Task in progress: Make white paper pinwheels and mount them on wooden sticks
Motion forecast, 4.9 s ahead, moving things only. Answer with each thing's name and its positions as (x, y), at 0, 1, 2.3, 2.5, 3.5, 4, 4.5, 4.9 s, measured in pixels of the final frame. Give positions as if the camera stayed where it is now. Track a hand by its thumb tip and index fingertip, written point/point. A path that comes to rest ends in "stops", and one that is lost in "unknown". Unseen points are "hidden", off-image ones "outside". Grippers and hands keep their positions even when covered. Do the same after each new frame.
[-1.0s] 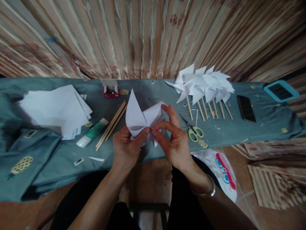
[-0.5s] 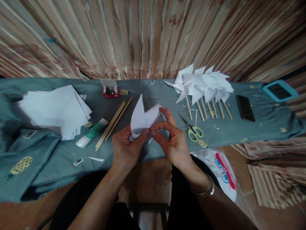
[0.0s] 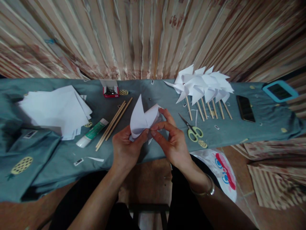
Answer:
white paper pinwheel: (144, 121) (145, 122) (146, 122) (146, 122) (146, 124) (146, 125) (148, 127) (148, 129)
right hand: (152, 132)/(152, 133) (152, 132)/(152, 132) (150, 130)/(166, 106) (151, 130)/(165, 106) (151, 131)/(164, 109) (152, 131)/(159, 114) (152, 132)/(152, 127) (150, 134)/(151, 135)

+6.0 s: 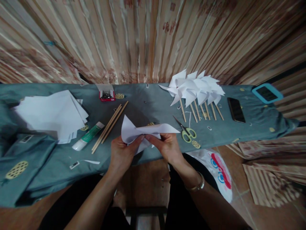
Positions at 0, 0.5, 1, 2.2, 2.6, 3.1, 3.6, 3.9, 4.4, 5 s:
right hand: (145, 136)/(144, 131) (146, 138)/(146, 134) (150, 137)/(149, 136) (150, 139)/(149, 137) (148, 140)/(148, 138) (148, 142)/(148, 138) (147, 142)/(147, 138) (147, 141)/(147, 138) (147, 142)/(146, 138) (147, 140)/(147, 140)

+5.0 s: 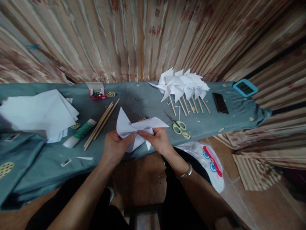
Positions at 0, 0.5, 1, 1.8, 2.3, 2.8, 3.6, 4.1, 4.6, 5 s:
white paper pinwheel: (136, 129) (136, 129) (137, 129) (137, 129) (137, 128) (138, 127) (144, 123) (140, 125) (141, 127) (149, 130)
wooden stick: (107, 119) (107, 119) (107, 119) (107, 119) (107, 119) (107, 119) (107, 119) (107, 117) (115, 117) (137, 121)
right hand: (138, 132)/(139, 133) (138, 132)/(138, 132) (138, 132)/(138, 132) (139, 131)/(138, 131) (139, 129)/(138, 128) (140, 130)/(137, 129) (148, 124)/(148, 123) (145, 127)/(145, 125) (148, 130)/(145, 128) (158, 131)/(155, 125)

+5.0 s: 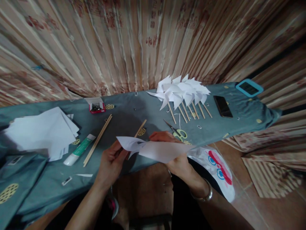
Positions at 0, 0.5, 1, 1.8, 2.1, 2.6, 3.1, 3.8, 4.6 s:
white paper pinwheel: (146, 148) (149, 148) (154, 147) (153, 148) (153, 147) (150, 143) (147, 155) (144, 157) (144, 155)
wooden stick: (135, 137) (139, 145) (141, 147) (141, 148) (141, 147) (141, 149) (142, 175) (141, 194) (146, 192)
left hand: (130, 147)/(133, 147) (132, 154)/(132, 159) (133, 157)/(133, 157) (133, 157)/(132, 162) (131, 157)/(133, 160) (132, 160)/(138, 156) (143, 181)/(143, 173) (146, 186)/(143, 178) (151, 187)/(151, 180)
right hand: (156, 147)/(151, 142) (160, 143)/(154, 139) (163, 143)/(158, 138) (160, 143)/(158, 138) (160, 144)/(157, 138) (155, 142)/(154, 141) (150, 153)/(148, 150) (147, 154)/(147, 150) (148, 153)/(144, 148)

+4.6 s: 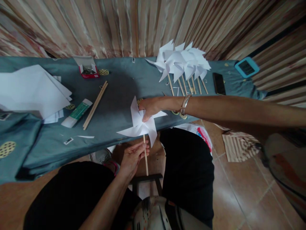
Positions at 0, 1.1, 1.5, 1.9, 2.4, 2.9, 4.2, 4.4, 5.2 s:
left hand: (149, 145)/(149, 142) (150, 144)/(150, 142) (150, 144)/(150, 142) (150, 144)/(150, 142) (150, 144)/(150, 143) (150, 144)/(150, 142) (150, 147)/(151, 148) stops

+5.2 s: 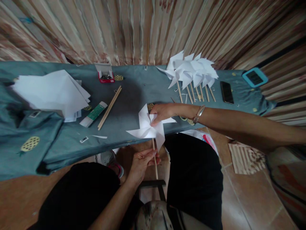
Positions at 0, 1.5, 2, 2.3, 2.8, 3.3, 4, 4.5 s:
white paper pinwheel: (151, 125) (157, 80) (164, 88) (165, 89) (163, 89) (163, 89) (166, 94) (165, 93)
wooden stick: (154, 152) (161, 112) (164, 117) (163, 117) (163, 116) (163, 116) (164, 120) (162, 119)
left hand: (159, 151)/(158, 151) (169, 111)/(163, 112) (169, 117)/(166, 117) (169, 117)/(166, 119) (168, 117)/(166, 120) (168, 116)/(161, 126) (169, 121)/(163, 129) (166, 120)/(165, 119)
right hand: (153, 126)/(155, 126) (181, 101)/(174, 100) (179, 101)/(175, 100) (180, 100)/(175, 102) (178, 102)/(173, 107) (178, 106)/(172, 111) (186, 95)/(184, 92) (184, 98)/(183, 96)

